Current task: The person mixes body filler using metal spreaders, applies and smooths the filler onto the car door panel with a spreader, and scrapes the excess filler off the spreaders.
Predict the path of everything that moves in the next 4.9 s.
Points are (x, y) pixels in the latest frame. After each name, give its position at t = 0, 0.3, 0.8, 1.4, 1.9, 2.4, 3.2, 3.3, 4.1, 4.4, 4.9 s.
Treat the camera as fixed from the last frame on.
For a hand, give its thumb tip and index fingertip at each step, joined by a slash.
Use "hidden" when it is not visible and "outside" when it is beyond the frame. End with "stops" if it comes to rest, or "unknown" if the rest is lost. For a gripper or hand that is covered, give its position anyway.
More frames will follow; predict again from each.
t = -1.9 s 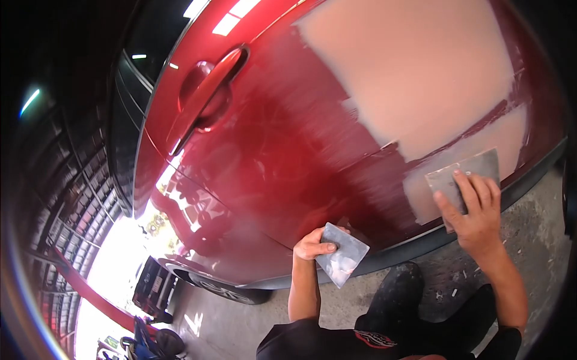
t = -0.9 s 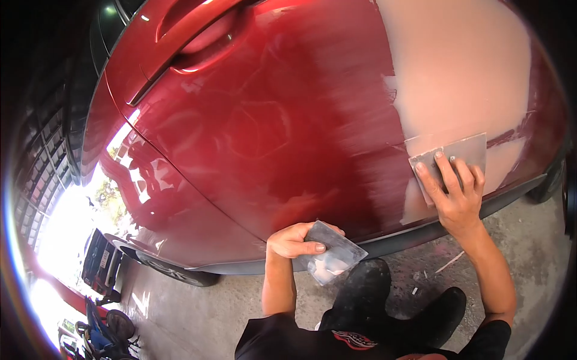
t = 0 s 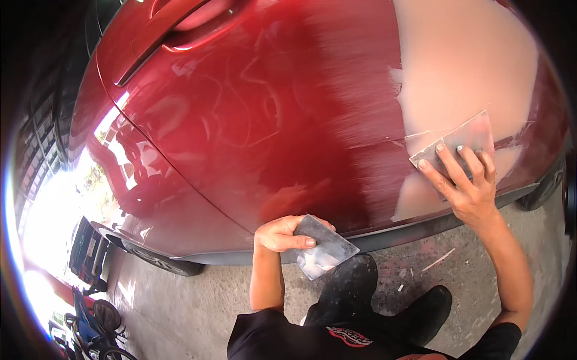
metal filler spreader: (324, 247) (321, 249) (322, 246) (377, 254) (342, 261) (330, 263) (363, 272) (363, 271) (357, 261) (354, 271) (337, 264)
metal filler spreader: (455, 151) (464, 181) (499, 237) (421, 272) (446, 177) (390, 184) (410, 284) (388, 301) (456, 273) hidden hidden
left hand: (311, 245)/(328, 230) (313, 245)/(328, 230) (316, 241)/(329, 213) (372, 248)/(371, 231) (335, 256)/(336, 242) (323, 256)/(326, 242) (359, 267)/(363, 255) (361, 267)/(365, 256) (355, 255)/(356, 241) (352, 267)/(354, 251) (332, 260)/(331, 244)
right hand: (445, 176)/(427, 163) (455, 200)/(446, 182) (493, 246)/(510, 229) (407, 295)/(405, 285) (437, 206)/(460, 160) (390, 211)/(406, 165) (396, 309)/(395, 291) (379, 320)/(372, 305) (450, 283)/(470, 261) unknown

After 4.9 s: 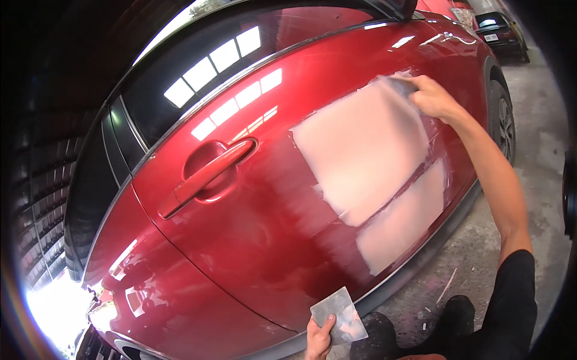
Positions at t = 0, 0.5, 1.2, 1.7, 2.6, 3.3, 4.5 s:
metal filler spreader: (339, 318) (390, 310) (389, 291) (319, 314) (309, 320) stops
metal filler spreader: (399, 88) (432, 288) (419, 284) (440, 280) (425, 185) (410, 252) (409, 231)
left hand: (333, 315)/(329, 307) (385, 306)/(384, 298) (384, 288)/(382, 274) (314, 313)/(309, 295) (301, 319)/(303, 301) stops
right hand: (420, 96)/(402, 76) (443, 307)/(430, 281) (424, 299)/(412, 285) (437, 289)/(435, 268) (427, 193)/(428, 178) (412, 263)/(402, 254) (410, 244)/(408, 221)

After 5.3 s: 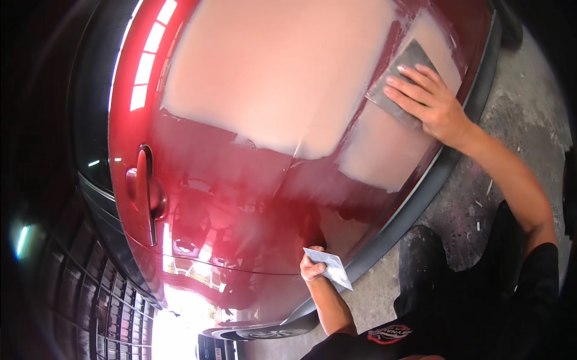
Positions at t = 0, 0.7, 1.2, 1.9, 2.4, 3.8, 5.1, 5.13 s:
metal filler spreader: (329, 268) (329, 268) (330, 267) (328, 267) (328, 267) (329, 267) (386, 261) (394, 256)
metal filler spreader: (403, 85) (401, 123) (449, 136) (444, 73) (439, 158) (407, 145) (470, 189) (475, 196)
left hand: (319, 270)/(317, 248) (321, 270)/(319, 247) (321, 267)/(315, 243) (319, 269)/(314, 246) (318, 270)/(316, 247) (321, 270)/(319, 247) (383, 259)/(383, 237) (391, 255)/(391, 235)
right hand: (419, 101)/(393, 89) (415, 146)/(391, 118) (453, 153)/(438, 138) (444, 91)/(439, 56) (440, 176)/(425, 165) (413, 170)/(395, 160) (471, 218)/(463, 191) (476, 220)/(469, 191)

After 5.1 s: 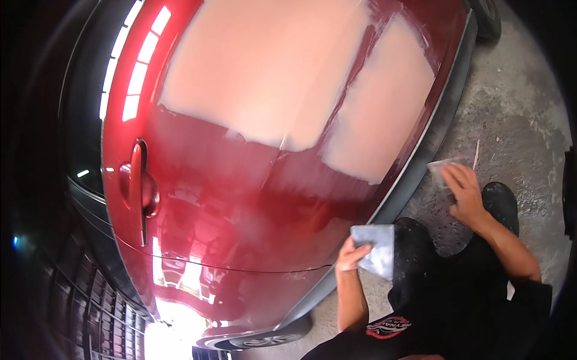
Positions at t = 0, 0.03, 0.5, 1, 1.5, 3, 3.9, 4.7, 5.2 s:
metal filler spreader: (374, 250) (382, 245) (400, 254) (399, 255) (403, 252) (373, 230) (392, 235) (355, 235) (398, 240)
metal filler spreader: (448, 173) (455, 180) (439, 98) (443, 88) (423, 151) (443, 188) (427, 251) (400, 238) (422, 170)
left hand: (371, 248)/(369, 227) (379, 243)/(377, 225) (399, 251)/(402, 242) (396, 251)/(401, 243) (397, 244)/(401, 236) (364, 227)/(370, 217) (392, 232)/(382, 216) (345, 251)/(345, 235) (392, 237)/(399, 227)
right hand: (453, 201)/(442, 175) (458, 202)/(447, 175) (444, 116)/(434, 89) (444, 101)/(432, 74) (438, 166)/(416, 149) (441, 188)/(444, 168) (423, 256)/(426, 253) (400, 256)/(389, 249) (428, 184)/(421, 160)

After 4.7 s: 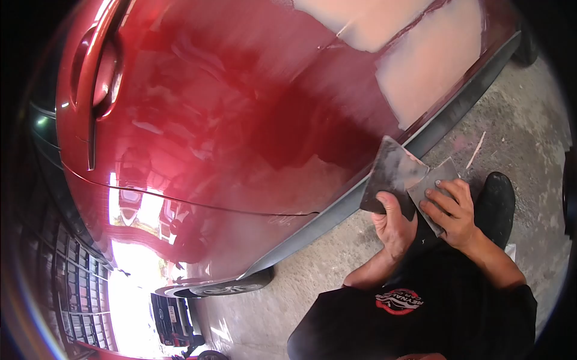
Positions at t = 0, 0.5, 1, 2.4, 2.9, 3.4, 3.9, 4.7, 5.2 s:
metal filler spreader: (393, 178) (427, 197) (489, 216) (531, 250) (503, 223) (513, 198) (526, 210) (517, 211) (512, 202)
metal filler spreader: (436, 195) (496, 126) (532, 153) (547, 232) (550, 225) (552, 207) (549, 227) (523, 258) (523, 250)
left hand: (379, 196)/(378, 177) (422, 192)/(430, 183) (499, 201)/(508, 212) (538, 236)/(535, 246) (508, 205)/(504, 194) (506, 194)/(508, 184) (529, 214)/(528, 203) (523, 221)/(521, 198) (504, 207)/(504, 188)
right hand: (429, 216)/(425, 204) (503, 142)/(493, 117) (535, 191)/(535, 167) (553, 221)/(563, 204) (549, 220)/(561, 205) (560, 219)/(557, 201) (550, 235)/(551, 216) (524, 265)/(523, 246) (520, 260)/(519, 253)

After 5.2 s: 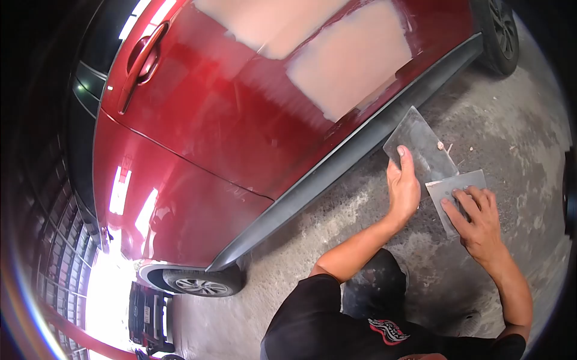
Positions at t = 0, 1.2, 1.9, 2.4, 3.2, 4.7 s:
metal filler spreader: (419, 148) (448, 218) (434, 185) (447, 203) (348, 171) (473, 185)
metal filler spreader: (458, 202) (499, 147) (464, 214) (501, 190) (450, 289) (529, 201)
left hand: (401, 147)/(411, 140) (457, 183)/(466, 211) (438, 159)/(446, 174) (456, 188)/(458, 170) (330, 170)/(313, 157) (461, 166)/(465, 166)
right hand: (462, 220)/(448, 202) (504, 160)/(498, 134) (466, 204)/(476, 173) (505, 186)/(510, 161) (447, 285)/(433, 280) (526, 225)/(513, 182)

